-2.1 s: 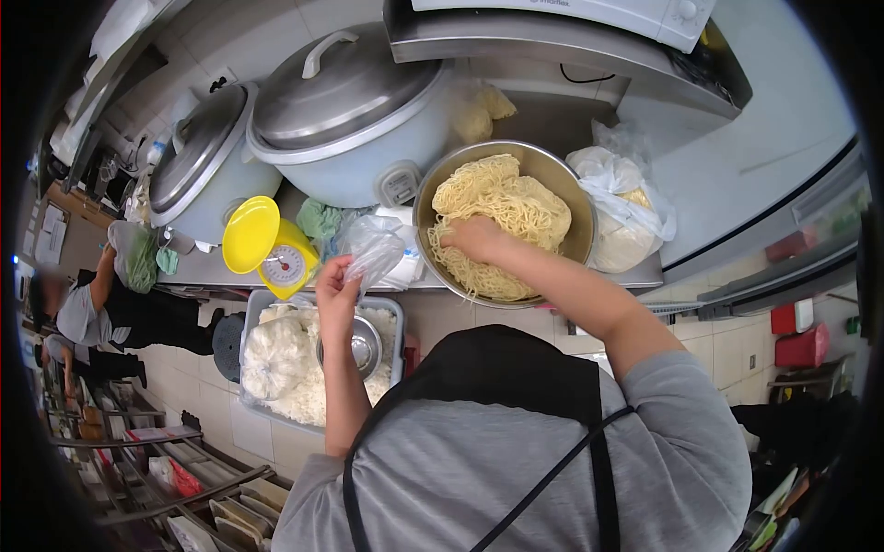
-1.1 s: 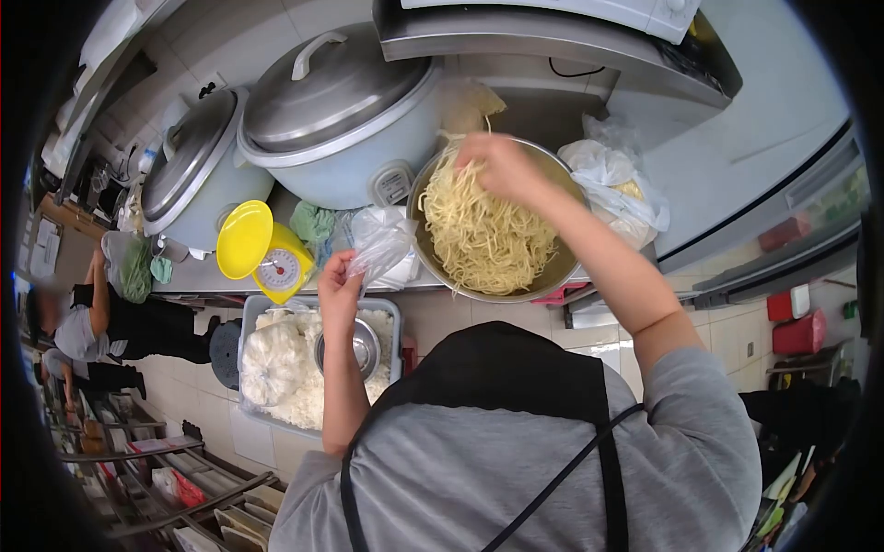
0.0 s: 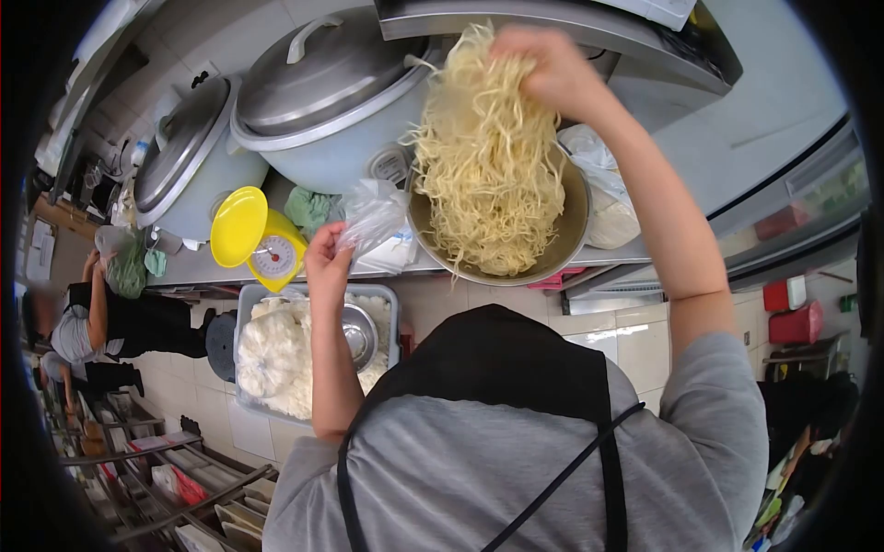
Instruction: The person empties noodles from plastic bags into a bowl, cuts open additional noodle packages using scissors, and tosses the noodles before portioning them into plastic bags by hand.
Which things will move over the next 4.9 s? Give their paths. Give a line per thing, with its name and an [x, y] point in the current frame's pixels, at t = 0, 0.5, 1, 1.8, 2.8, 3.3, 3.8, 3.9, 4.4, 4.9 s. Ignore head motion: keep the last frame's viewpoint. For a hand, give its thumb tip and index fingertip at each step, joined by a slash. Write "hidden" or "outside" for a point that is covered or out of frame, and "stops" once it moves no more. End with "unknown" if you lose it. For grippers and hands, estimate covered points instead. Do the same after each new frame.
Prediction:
clear plastic bag: [372, 215] [376, 213] [381, 211] [369, 220] [397, 192] [395, 150] [472, 108] [473, 91] [497, 84] [502, 108]
handful of yellow noodles: [483, 124] [509, 95] [536, 66] [513, 114] [497, 193] [566, 20] outside outside [526, 127] [499, 108]

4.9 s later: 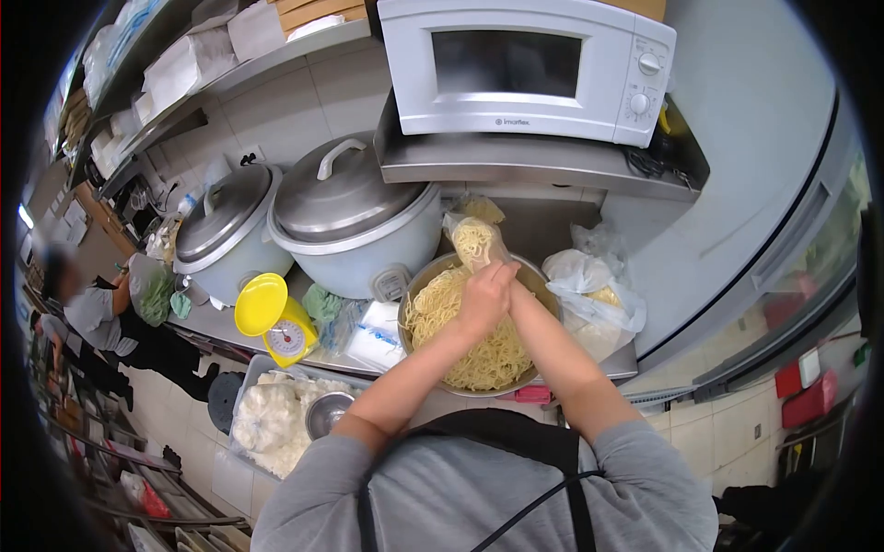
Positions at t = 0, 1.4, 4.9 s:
clear plastic bag: [477, 244] [441, 304] hidden
handful of yellow noodles: [474, 244] [446, 295] hidden
left hand: [505, 279]/[516, 266] [431, 293]/[431, 268] unknown
right hand: [460, 243]/[459, 236] [451, 267]/[443, 259] unknown

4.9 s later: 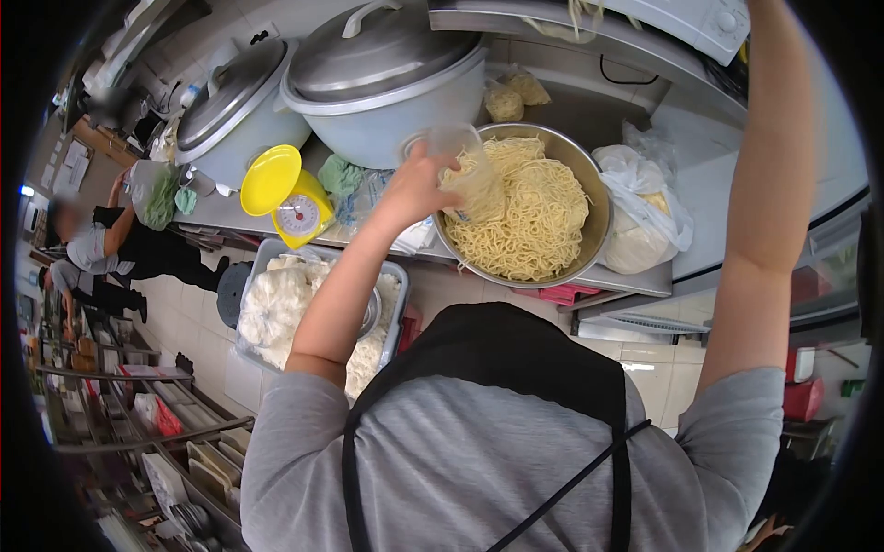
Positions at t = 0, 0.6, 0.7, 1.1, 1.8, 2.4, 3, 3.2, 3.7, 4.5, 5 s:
clear plastic bag: hidden [277, 134] [248, 146] [249, 172] [249, 170] [276, 171] [230, 158] [267, 167] [277, 177] [265, 167] [453, 181]
handful of yellow noodles: hidden [280, 147] [250, 157] [250, 177] [250, 178] [277, 175] [232, 160] [267, 170] [278, 179] [265, 167] [455, 201]

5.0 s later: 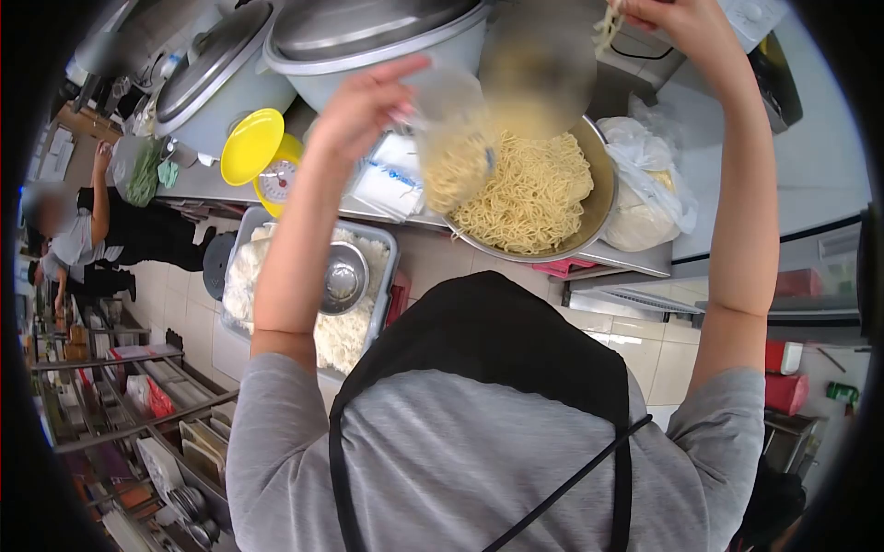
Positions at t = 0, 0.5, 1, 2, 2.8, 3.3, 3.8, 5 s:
clear plastic bag: [452, 145] [463, 153] [473, 170] [508, 65] [511, 58] stops
handful of yellow noodles: [453, 168] [466, 176] [472, 180] [511, 68] stops
clear plastic bag: hidden hidden hidden hidden hidden [390, 171] [360, 158] [348, 158]
left hand: [408, 96]/[423, 64] [449, 146]/[459, 97] [455, 170]/[463, 137] [489, 72]/[491, 67] [385, 163]/[384, 163] [410, 188]/[409, 185] [347, 150]/[351, 151] [313, 152]/[316, 152]
right hand: [624, 2]/[619, 0] outside [568, 100]/[558, 79] [577, 185]/[576, 173] [495, 158]/[493, 144] [520, 156]/[522, 144] [372, 151]/[368, 144] [382, 141]/[382, 138]

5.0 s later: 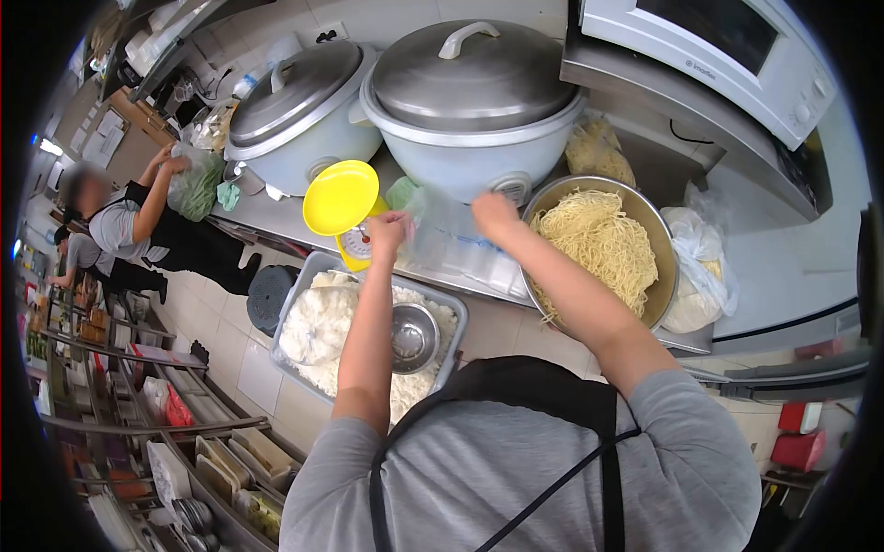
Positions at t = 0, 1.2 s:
clear plastic bag: [442, 229] [507, 234]
left hand: [405, 215]/[407, 216] [490, 228]/[486, 217]
right hand: [481, 219]/[479, 215] [560, 322]/[555, 310]

